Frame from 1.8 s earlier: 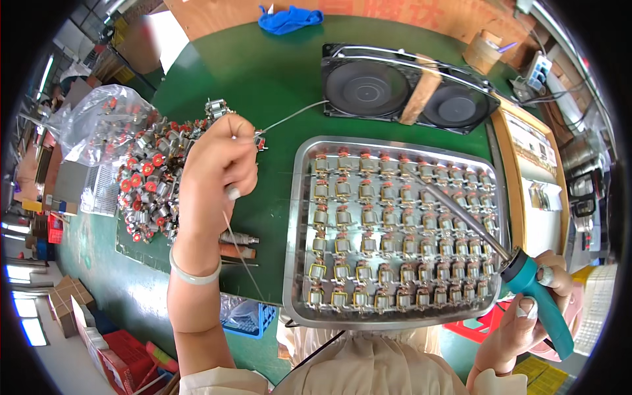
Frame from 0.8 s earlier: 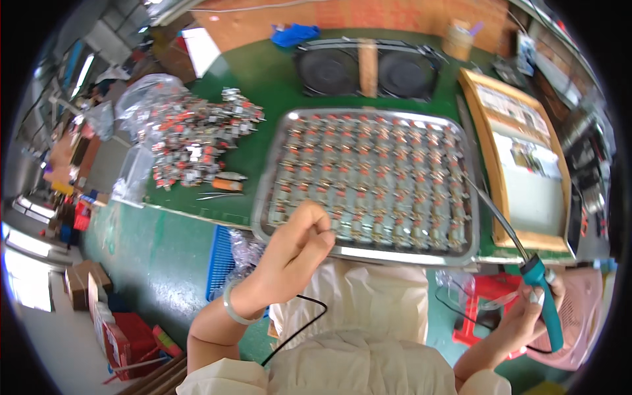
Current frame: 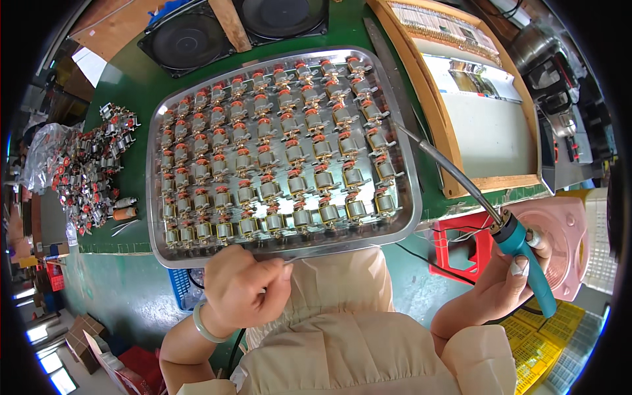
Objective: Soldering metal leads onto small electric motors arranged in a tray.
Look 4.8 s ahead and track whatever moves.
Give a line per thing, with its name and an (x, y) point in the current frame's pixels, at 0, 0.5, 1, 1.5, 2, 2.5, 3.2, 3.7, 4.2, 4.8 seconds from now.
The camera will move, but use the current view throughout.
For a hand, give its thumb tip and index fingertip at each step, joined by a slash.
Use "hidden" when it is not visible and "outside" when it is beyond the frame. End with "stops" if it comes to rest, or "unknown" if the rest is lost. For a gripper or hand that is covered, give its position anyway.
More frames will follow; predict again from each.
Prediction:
teal-handled soldering iron: (505, 227) (508, 250) (497, 242) (496, 242) (499, 245) (482, 243) (486, 244) (463, 242) stops
thin silver solder wire: (316, 252) (331, 206) (337, 199) (339, 197) (341, 198) (308, 206) (302, 212) (289, 213) (286, 214) (284, 215)
left hand: (283, 265)/(274, 265) (293, 229)/(290, 221) (298, 224)/(298, 217) (302, 222)/(302, 216) (299, 226)/(302, 219) (271, 233)/(270, 227) (264, 238)/(262, 233) (252, 240)/(248, 236) (249, 241)/(248, 235) (247, 242)/(246, 236)
right hand: (522, 260)/(533, 232) (534, 269)/(537, 249) (527, 259)/(528, 242) (523, 257)/(526, 240) (527, 260)/(526, 243) (515, 261)/(516, 240) (520, 259)/(518, 240) (503, 267)/(498, 234) (505, 263)/(497, 233) (507, 253)/(502, 232)

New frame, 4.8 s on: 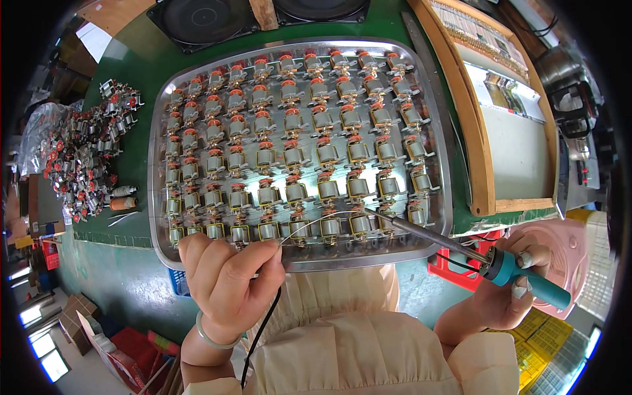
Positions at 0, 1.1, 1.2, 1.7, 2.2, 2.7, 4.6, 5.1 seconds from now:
teal-handled soldering iron: (491, 264) (472, 260) (471, 261) (455, 261) stops
thin silver solder wire: (312, 222) (288, 228) (285, 228) (258, 230) stops
left hand: (266, 248)/(269, 246) (246, 254)/(246, 251) (244, 256)/(242, 253) (225, 258)/(218, 256) (224, 259)/(220, 258) (225, 258)/(221, 259) (227, 258)/(221, 253) (228, 257)/(223, 252)
right hand: (526, 281)/(523, 260) (509, 281)/(507, 252) (511, 282)/(506, 252) (489, 280)/(495, 252) (489, 278)/(494, 249) stops

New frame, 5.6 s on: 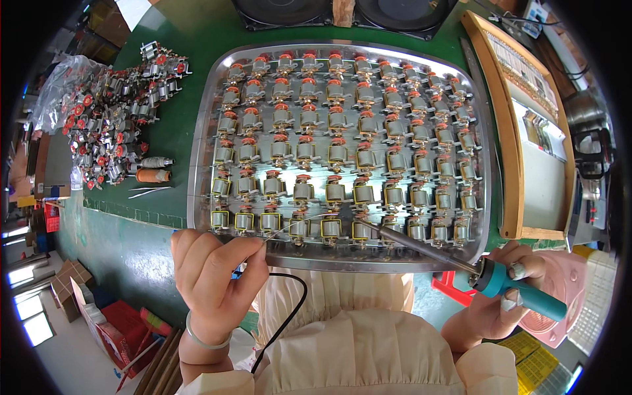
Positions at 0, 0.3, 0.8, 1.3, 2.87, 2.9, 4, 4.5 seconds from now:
teal-handled soldering iron: (483, 275) (473, 270) (473, 270) (475, 272) (425, 263) stops
thin silver solder wire: (295, 222) (293, 223) (292, 224) (291, 226) (239, 220) stops
left hand: (256, 249)/(251, 246) (253, 249)/(249, 243) (252, 250)/(248, 245) (250, 250)/(246, 245) (209, 248)/(200, 244) stops
right hand: (513, 294)/(513, 271) (504, 288)/(504, 265) (502, 290)/(504, 264) (501, 289)/(508, 265) (456, 291)/(465, 255) (456, 289)/(465, 253) (467, 281)/(464, 253) (464, 281)/(464, 254)

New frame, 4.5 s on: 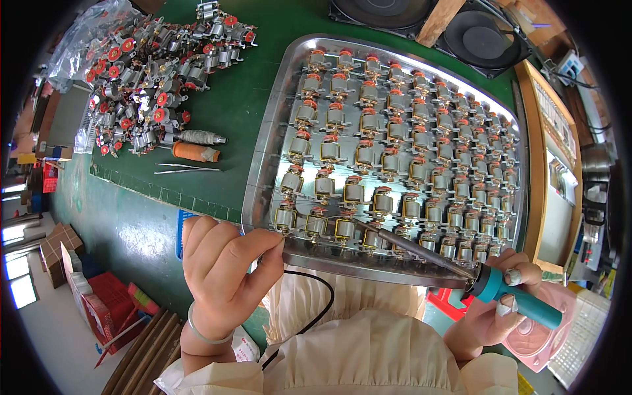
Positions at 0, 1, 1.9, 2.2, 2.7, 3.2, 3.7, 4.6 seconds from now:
teal-handled soldering iron: (479, 279) (481, 281) (460, 275) (469, 278) (435, 269) (435, 266) (486, 279) (561, 264)
thin silver solder wire: (309, 222) (304, 223) (284, 221) (265, 217) (255, 216) (260, 216) (213, 226) (501, 205)
left hand: (269, 247)/(268, 240) (264, 247)/(262, 240) (250, 244)/(246, 239) (233, 241)/(224, 237) (226, 240)/(218, 235) (229, 241)/(222, 234) (186, 254)/(174, 257) (479, 210)/(482, 211)
right hand: (509, 297)/(506, 276) (512, 304)/(507, 279) (488, 299)/(492, 270) (495, 302)/(498, 274) (467, 297)/(474, 264) (464, 295)/(472, 261) (514, 307)/(522, 275) (573, 285)/(575, 269)

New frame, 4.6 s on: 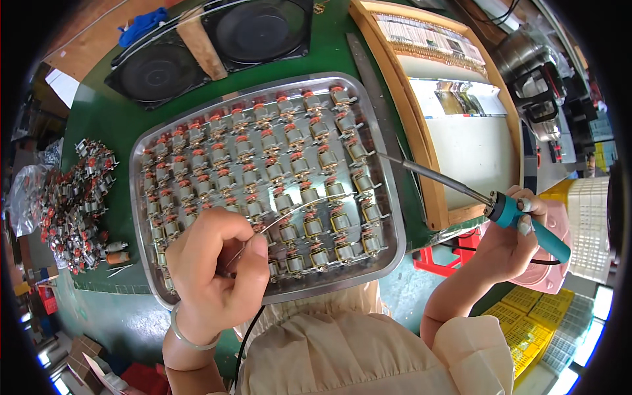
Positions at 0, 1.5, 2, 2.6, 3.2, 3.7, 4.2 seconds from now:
teal-handled soldering iron: (495, 205) (484, 206) (487, 208) (467, 213) (469, 212) (466, 212) (455, 219)
thin silver solder wire: (291, 212) (336, 203) (329, 204) (301, 217) (293, 221) (304, 219) (275, 229)
left hand: (254, 236)/(242, 241) (304, 225)/(302, 219) (294, 229)/(291, 222) (267, 242)/(260, 238) (257, 245)/(252, 243) (272, 243)/(267, 238) (242, 254)/(234, 251)
right hand: (524, 224)/(522, 202) (515, 205)/(512, 193) (521, 208)/(514, 198) (503, 215)/(500, 197) (505, 214)/(501, 196) (500, 213)/(497, 195) (493, 218)/(489, 204)

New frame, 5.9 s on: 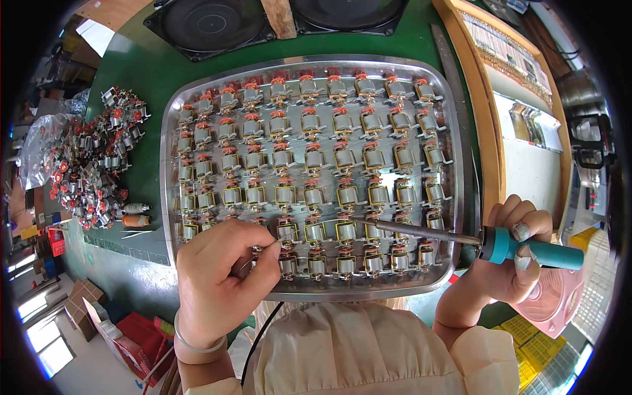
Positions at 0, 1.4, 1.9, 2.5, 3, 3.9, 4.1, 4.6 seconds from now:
teal-handled soldering iron: (485, 243) (463, 242) (478, 254) (440, 257) (470, 262) (465, 250) (465, 251) (440, 272)
thin silver solder wire: (308, 226) (274, 231) (246, 233) (254, 231) (247, 234) (249, 231) (245, 232) (224, 236)
left hand: (271, 248)/(263, 246) (244, 254)/(236, 251) (216, 256)/(207, 254) (223, 253)/(215, 250) (221, 255)/(212, 252) (221, 253)/(213, 250) (218, 255)/(209, 252) (202, 257)/(192, 254)
right hand: (520, 255)/(522, 231) (500, 254)/(503, 227) (514, 272)/(516, 246) (481, 283)/(487, 248) (503, 285)/(508, 259) (505, 267)/(507, 244) (507, 269)/(508, 245) (482, 293)/(493, 264)

